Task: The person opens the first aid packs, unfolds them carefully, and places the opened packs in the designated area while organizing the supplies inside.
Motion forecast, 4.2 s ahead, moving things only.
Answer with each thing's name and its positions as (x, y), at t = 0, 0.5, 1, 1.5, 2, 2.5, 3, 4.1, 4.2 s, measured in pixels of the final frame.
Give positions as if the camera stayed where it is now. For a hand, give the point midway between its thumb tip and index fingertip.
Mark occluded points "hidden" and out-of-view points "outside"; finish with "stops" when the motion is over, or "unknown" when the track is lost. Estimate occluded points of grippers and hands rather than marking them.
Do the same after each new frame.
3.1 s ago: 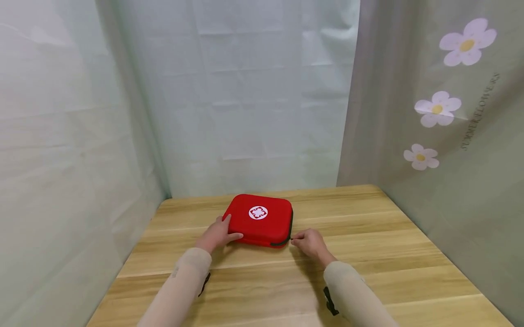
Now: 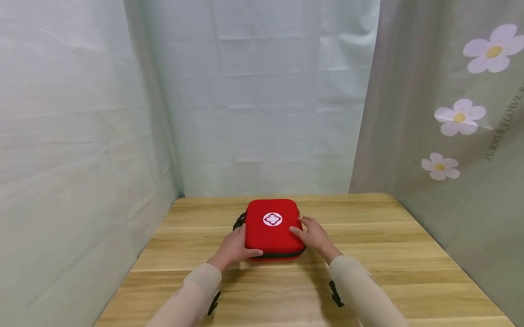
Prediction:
red first aid case: (273, 228) (274, 231) (274, 231) (274, 229) (276, 226) (279, 223) (277, 222) (283, 226) (284, 227)
left hand: (247, 240) (250, 244) (249, 244) (249, 241) (250, 231) (257, 215) (252, 203) (247, 243) (246, 243)
right hand: (285, 225) (274, 244) (275, 245) (275, 242) (271, 237) (261, 225) (266, 218) (284, 200) (288, 199)

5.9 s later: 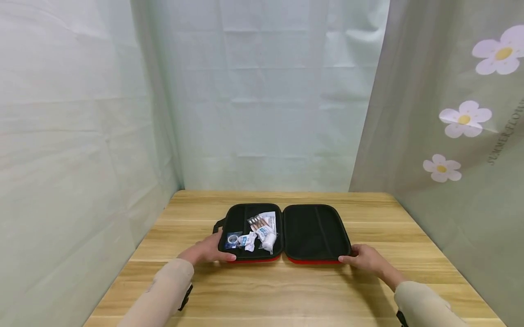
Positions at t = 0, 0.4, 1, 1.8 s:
right hand: (333, 257) (339, 264) (323, 237) (273, 232)

